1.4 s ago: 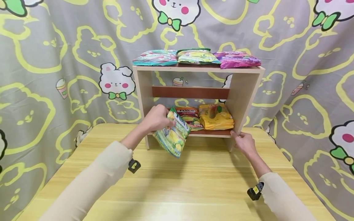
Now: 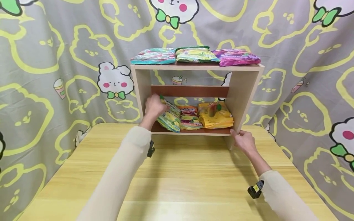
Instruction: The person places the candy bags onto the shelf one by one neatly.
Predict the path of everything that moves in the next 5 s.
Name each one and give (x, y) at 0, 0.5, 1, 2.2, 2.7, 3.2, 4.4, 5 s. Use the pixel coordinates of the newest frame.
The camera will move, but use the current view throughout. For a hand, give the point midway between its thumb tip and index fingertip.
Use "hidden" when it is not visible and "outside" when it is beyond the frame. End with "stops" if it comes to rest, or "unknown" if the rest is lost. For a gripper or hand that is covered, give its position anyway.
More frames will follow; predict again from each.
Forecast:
left hand: (164, 105) (166, 111) (164, 116) (172, 124) (171, 121) (171, 120) (171, 121) (171, 124)

